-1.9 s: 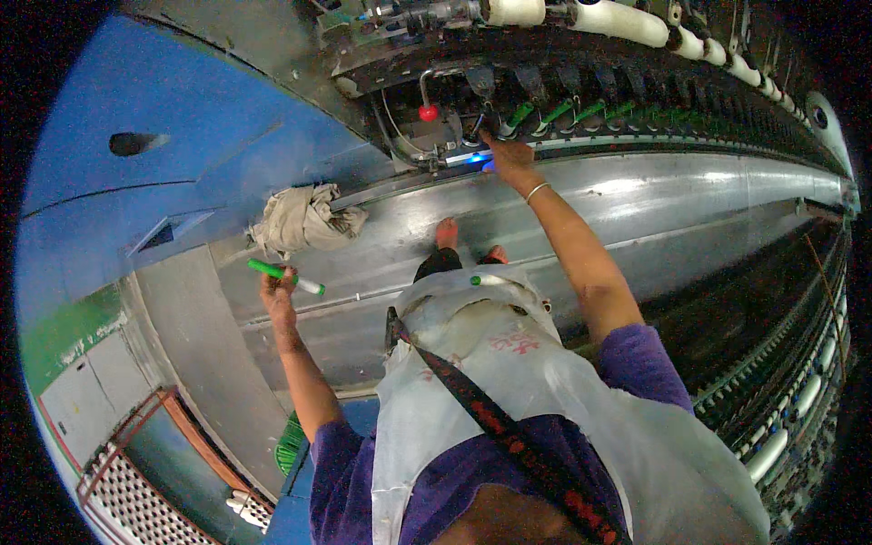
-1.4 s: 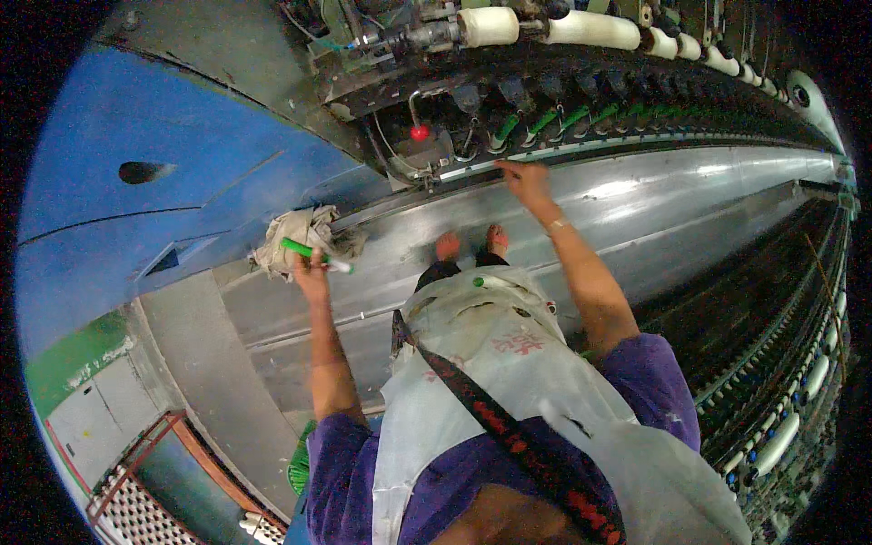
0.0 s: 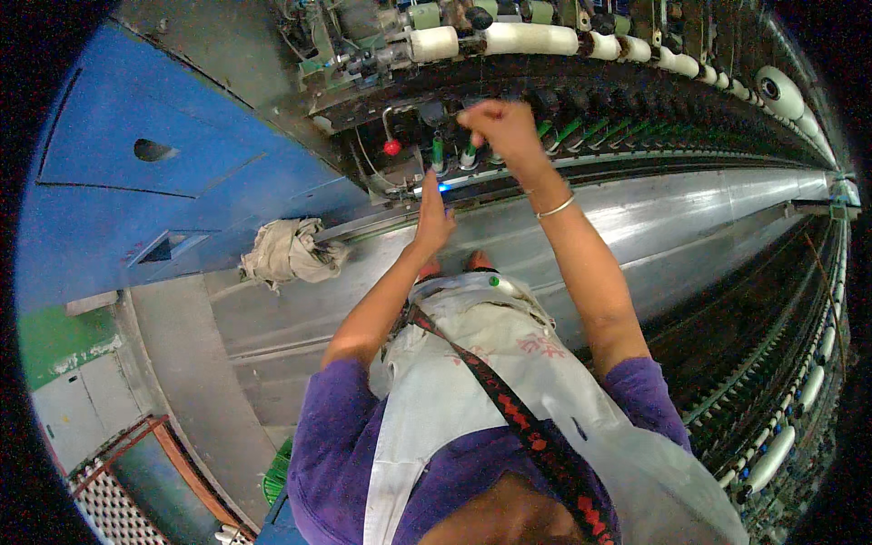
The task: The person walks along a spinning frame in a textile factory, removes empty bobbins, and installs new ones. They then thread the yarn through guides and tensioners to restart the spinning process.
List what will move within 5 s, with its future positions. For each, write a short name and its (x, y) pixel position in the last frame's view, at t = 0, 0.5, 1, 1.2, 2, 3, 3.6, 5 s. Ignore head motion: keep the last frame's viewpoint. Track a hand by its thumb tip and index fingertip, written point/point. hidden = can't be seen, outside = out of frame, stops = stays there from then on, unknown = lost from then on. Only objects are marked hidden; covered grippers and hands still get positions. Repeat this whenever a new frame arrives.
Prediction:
left hand: (446, 208)/(435, 170) (447, 168)/(454, 141) (453, 122)/(431, 82) (481, 118)/(461, 78) (576, 251)/(580, 240) (661, 205)/(656, 202) (735, 226)/(734, 216) (839, 359)/(840, 364)
right hand: (462, 124)/(464, 127) (482, 96)/(492, 90) (428, 4)/(440, 5) outside/(435, 2) (584, 264)/(595, 243) (647, 355)/(643, 358) (732, 299)/(731, 301) unknown

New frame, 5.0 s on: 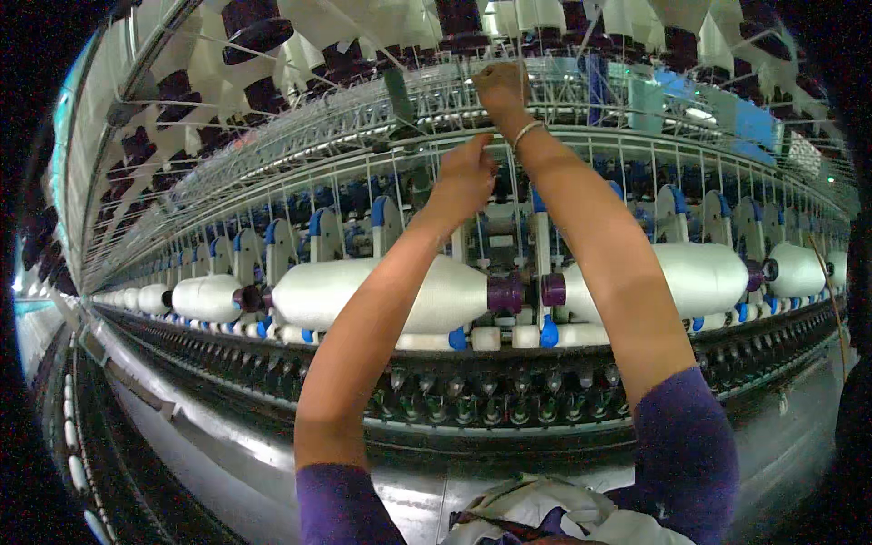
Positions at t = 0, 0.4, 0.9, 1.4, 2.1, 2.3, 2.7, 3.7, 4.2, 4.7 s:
nearly empty purple roving bobbin: hidden (470, 0) outside (506, 260) (623, 390) (704, 368) (740, 340) (650, 285) (638, 305) (638, 305)
full white roving bobbin: (668, 279) (668, 279) (668, 279) (668, 279) (668, 279) (668, 279) (668, 279) (631, 438) (560, 380) (500, 281)
left hand: (486, 161)/(490, 137) (497, 133)/(488, 125) (412, 61)/(426, 55) (526, 428)/(546, 344) (469, 522)/(464, 527) (496, 536)/(492, 537) (608, 481)/(617, 448) (591, 476)/(614, 446) (555, 430)/(554, 376) (379, 115)/(391, 62)
right hand: (475, 75)/(488, 86) (470, 84)/(495, 92) (433, 6)/outside (522, 461)/(541, 389) (606, 511)/(632, 484) (664, 489)/(680, 464) (706, 455)/(722, 430) (737, 325)/(741, 294) (641, 483)/(631, 408) (533, 426)/(534, 381)

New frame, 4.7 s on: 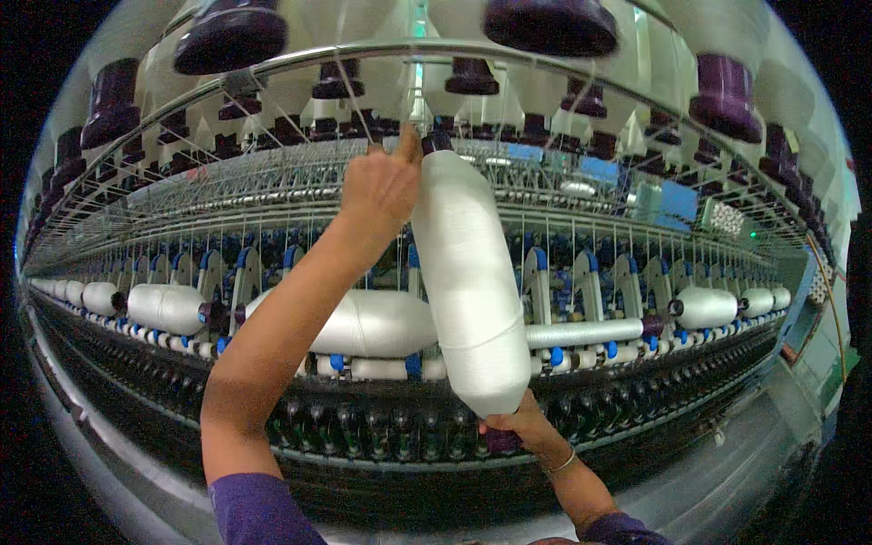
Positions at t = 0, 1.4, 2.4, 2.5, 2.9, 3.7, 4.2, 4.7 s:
full white roving bobbin: (470, 283) (450, 57) (461, 89) (478, 85) (465, 62) hidden hidden hidden
left hand: (393, 173)/(409, 138) (428, 335)/(440, 285) (405, 28)/(402, 25) (408, 56)/(405, 51) (424, 40)/(418, 34) (429, 196)/(431, 187) (440, 208)/(440, 205) (461, 248)/(466, 227)
right hand: (484, 419)/(479, 390) (437, 97)/(452, 89) (433, 125)/(441, 112) (449, 119)/(450, 112) (439, 118)/(442, 104) (478, 100)/(448, 107) (460, 122)/(448, 128) (466, 252)/(463, 253)

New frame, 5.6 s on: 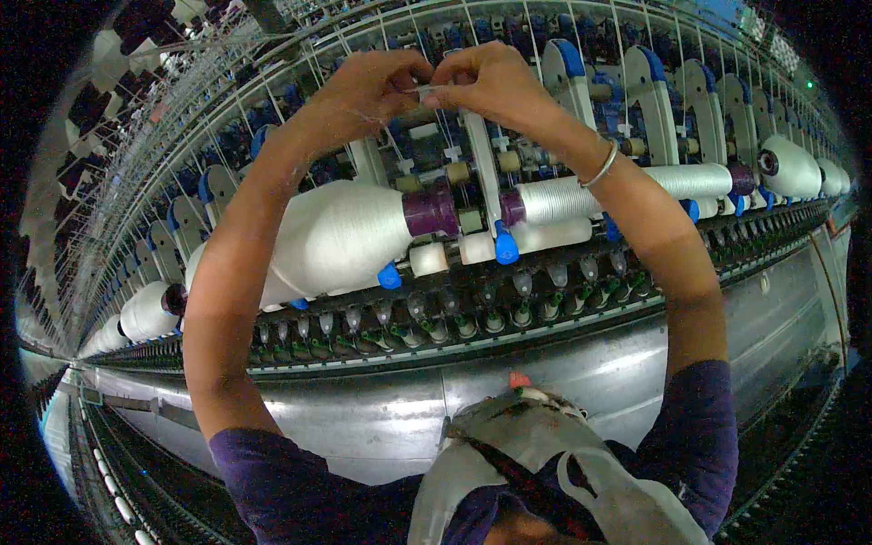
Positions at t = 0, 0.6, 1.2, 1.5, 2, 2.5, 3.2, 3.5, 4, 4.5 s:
white roving strand: (424, 91) (426, 97) (389, 112) (437, 109) (542, 146) (528, 179) (485, 168) (495, 154) (540, 337) (484, 377)
left hand: (424, 92)/(423, 78) (419, 90)/(418, 94) (366, 97)/(367, 95) (388, 120)/(393, 116) (423, 129)/(434, 125) (434, 141)/(445, 139) (436, 145)/(447, 140) (436, 144)/(444, 140) (479, 156)/(475, 139) (479, 401)/(479, 378)
right hand: (431, 96)/(440, 84) (434, 92)/(437, 77) (419, 138)/(422, 136) (477, 143)/(481, 132) (631, 118)/(622, 138) (574, 80)/(563, 91) (506, 174)/(516, 172) (505, 154)/(512, 156) (532, 354)/(544, 341) (472, 399)/(472, 355)

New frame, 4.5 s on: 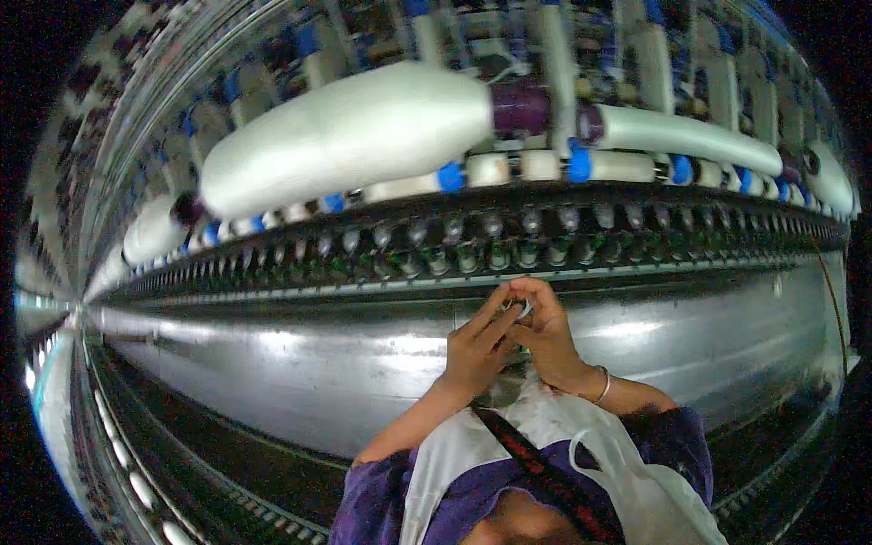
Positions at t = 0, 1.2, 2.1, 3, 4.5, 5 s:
nearly empty purple roving bobbin: hidden hidden hidden hidden (78, 206) (100, 281)
left hand: (513, 335)/(518, 307) (496, 353)/(494, 331) (226, 367)/(217, 351) (101, 185)/(102, 172) (88, 187)/(96, 174) (110, 237)/(112, 233)
right hand: (510, 329)/(514, 282) (561, 354)/(564, 347) (215, 346)/(215, 341) (95, 167)/(100, 160) (104, 226)/(109, 202) (129, 298)/(128, 275)

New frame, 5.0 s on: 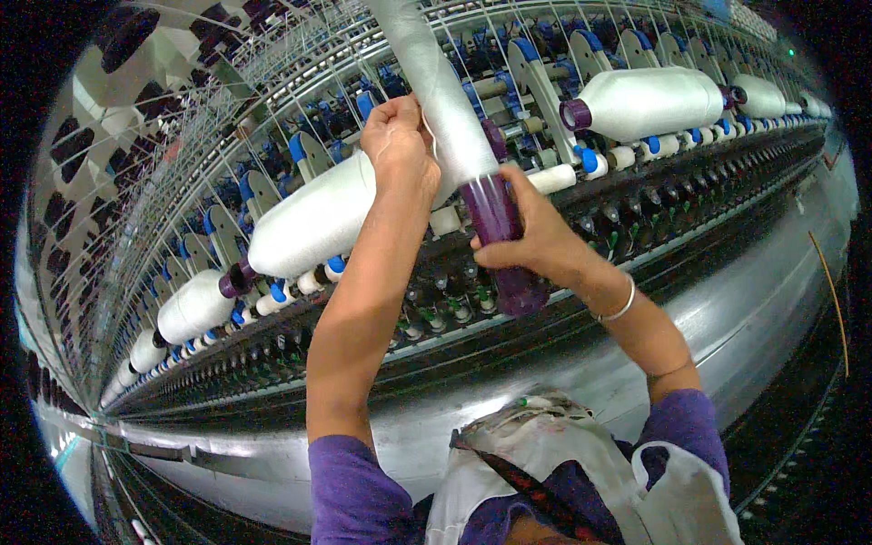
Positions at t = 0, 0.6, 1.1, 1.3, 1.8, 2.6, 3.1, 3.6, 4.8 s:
nearly empty purple roving bobbin: (452, 123) (455, 187) (432, 278) (447, 226) (384, 163) (382, 209) stops
full white roving bobbin: (343, 202) (343, 202) (343, 202) (343, 202) (343, 202) (306, 281) (432, 200) (396, 63) outside
left hand: (396, 96)/(401, 95) (440, 256)/(444, 243) (510, 377)/(513, 371) (523, 430)/(522, 426) (458, 347)/(446, 316) (351, 335)/(344, 292) (322, 101)/(346, 52) (322, 53)/(314, 42) (326, 139)/(324, 95)
right hand: (477, 246)/(484, 180) (544, 303)/(551, 243) (557, 346)/(555, 301) (564, 302)/(562, 254) (530, 233)/(514, 183) (470, 261)/(439, 188) (505, 350)/(506, 304) (463, 168)/(454, 150) outside

